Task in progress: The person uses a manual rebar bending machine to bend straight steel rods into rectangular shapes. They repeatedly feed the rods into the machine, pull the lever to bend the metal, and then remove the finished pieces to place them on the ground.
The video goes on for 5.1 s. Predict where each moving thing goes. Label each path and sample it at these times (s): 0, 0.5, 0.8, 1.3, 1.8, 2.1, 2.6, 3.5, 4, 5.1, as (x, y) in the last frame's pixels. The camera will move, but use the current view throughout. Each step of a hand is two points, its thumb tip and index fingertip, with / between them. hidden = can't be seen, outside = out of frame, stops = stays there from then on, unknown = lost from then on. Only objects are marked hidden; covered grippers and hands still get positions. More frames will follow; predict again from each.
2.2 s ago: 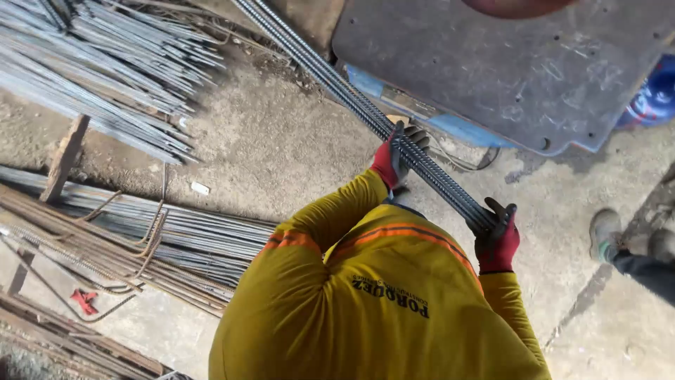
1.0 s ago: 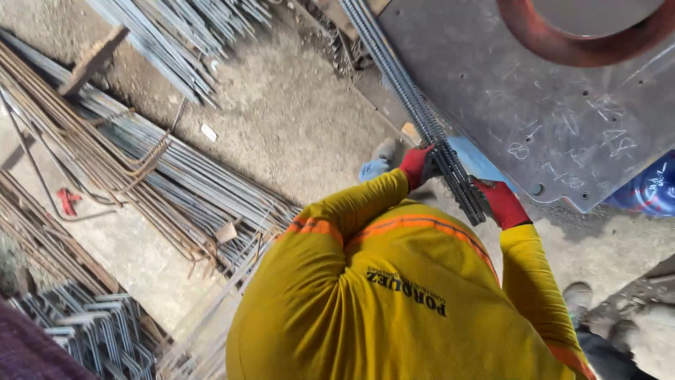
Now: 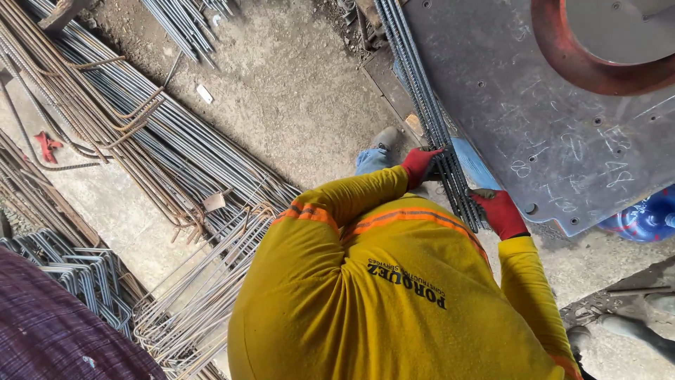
bundle of ribbed steel rods: (420, 90) (422, 88) (422, 87) (421, 84) (422, 83) (424, 85) (423, 82) outside (552, 40) outside
left hand: (454, 150)/(449, 156) (458, 158)/(445, 160) (454, 152)/(446, 159) (451, 151)/(439, 158) (447, 144)/(441, 151) (443, 151)/(439, 156) (449, 150)/(442, 153) outside (558, 11)/(554, 23) outside
right hand: (471, 193)/(470, 193) (468, 194)/(470, 193) (473, 192)/(474, 191) (472, 188)/(472, 188) (463, 190)/(466, 191) (461, 190)/(463, 192) (465, 190)/(465, 187) (487, 194)/(484, 212) (579, 250)/(572, 251) outside

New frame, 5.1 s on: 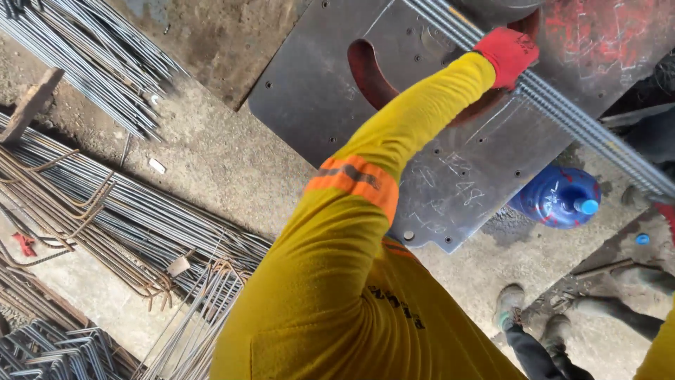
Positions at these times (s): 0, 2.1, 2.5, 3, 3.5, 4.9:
bundle of ribbed steel rods: (517, 79) (491, 67) (496, 83) (457, 54) (440, 46) (458, 23)
left hand: (510, 90)/(527, 60) (251, 196)/(248, 197) (245, 206)/(242, 209) (225, 51)/(214, 43) outside outside
right hand: (629, 207)/(640, 206) (573, 202)/(599, 197) (560, 220)/(584, 198) (458, 252)/(479, 248) (355, 234)/(364, 242) (319, 216)/(336, 216)

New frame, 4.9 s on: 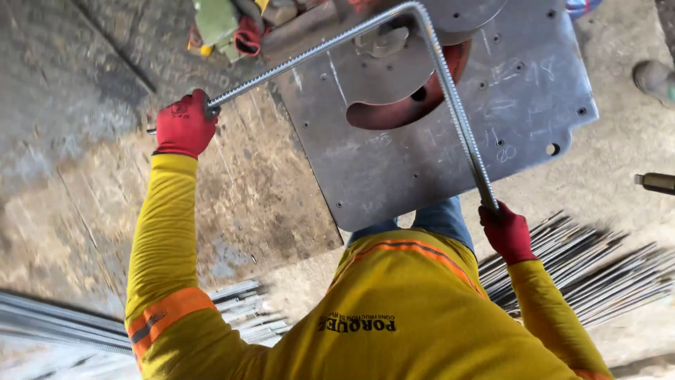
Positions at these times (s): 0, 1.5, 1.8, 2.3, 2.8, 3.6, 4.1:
bundle of ribbed steel rods: (399, 11) (327, 62) (330, 72) (326, 78) (343, 68) (346, 71) (368, 83)
left hand: (215, 115)/(204, 106) (383, 228)/(380, 230) (391, 236)/(378, 239) (387, 251)/(389, 247) (375, 257)/(393, 264) (380, 257)/(398, 267) (390, 257)/(405, 262)

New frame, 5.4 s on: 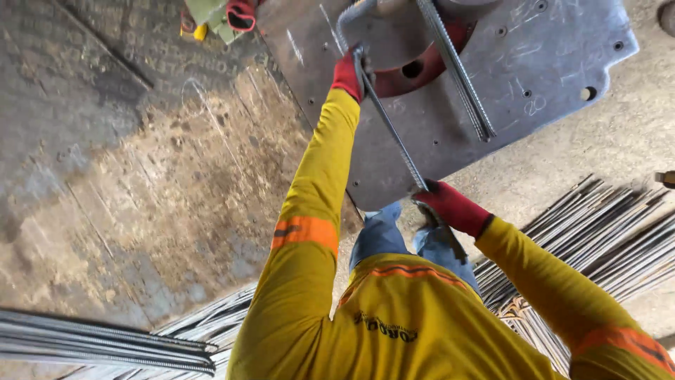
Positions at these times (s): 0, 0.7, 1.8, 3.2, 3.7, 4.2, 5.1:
bundle of ribbed steel rods: (348, 15) (305, 56) (315, 101) (340, 101) (325, 91) (304, 82) (310, 78)
left hand: (359, 40)/(365, 52) (337, 81)/(338, 87) (362, 82)/(363, 85) (360, 88)/(372, 95) (248, 55)/(230, 41) (262, 58)/(235, 46) (321, 86)/(304, 88)
right hand: (412, 195)/(411, 196) (457, 201)/(445, 183) (527, 0)/(504, 2) (511, 13)/(510, 20) (515, 12)/(510, 15) (523, 7)/(526, 5) (520, 12)/outside

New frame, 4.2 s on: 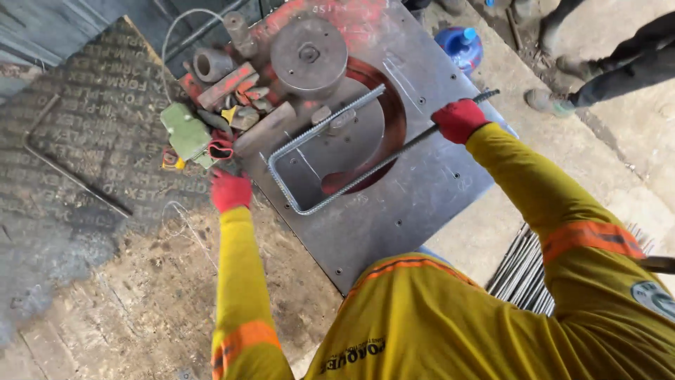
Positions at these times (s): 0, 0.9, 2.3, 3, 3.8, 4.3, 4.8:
bundle of ribbed steel rods: (287, 195) (291, 192) (321, 209) (342, 193) (327, 208) (313, 208) (307, 215)
left hand: (246, 180)/(221, 173) (298, 193)/(284, 197) outside (384, 351)/(384, 348) (385, 363)/(388, 360) (308, 250)/(301, 240) (274, 154)/(286, 147)
right hand: (442, 128)/(444, 127) (441, 132)/(452, 123) (460, 123)/(480, 112) (467, 123)/(471, 115) (472, 126)/(477, 118) (474, 102)/(466, 96) (500, 152)/(505, 145)

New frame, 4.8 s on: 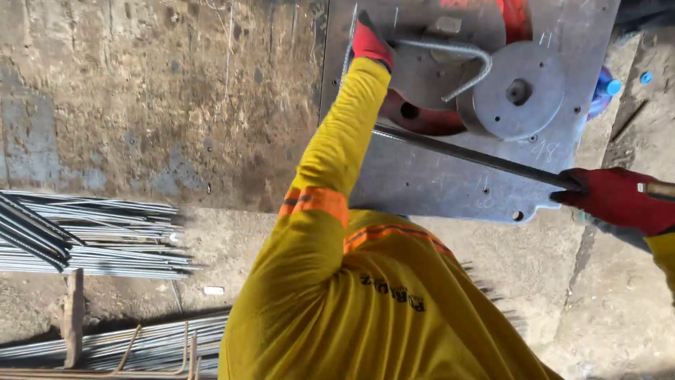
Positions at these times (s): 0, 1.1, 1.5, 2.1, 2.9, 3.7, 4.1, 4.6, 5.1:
bundle of ribbed steel rods: (348, 100) (334, 53) (347, 44) (339, 34) (338, 32) (340, 36) (340, 30) (347, 29) (359, 23)
left hand: (371, 9)/(387, 14) (316, 93)/(316, 109) (337, 91)/(335, 106) (349, 87)/(352, 95) (332, 68)/(336, 68) (347, 66)/(347, 58) (338, 48)/(349, 65) (340, 51)/(347, 63) (351, 71)/(342, 59)
right hand: (559, 199)/(568, 198) (493, 155)/(503, 150) (566, 97)/(578, 106) (551, 53)/(561, 44) (429, 103)/(433, 119) (401, 117)/(400, 122) (409, 114)/(409, 116) (428, 111)/(438, 115) (451, 113)/(443, 109)

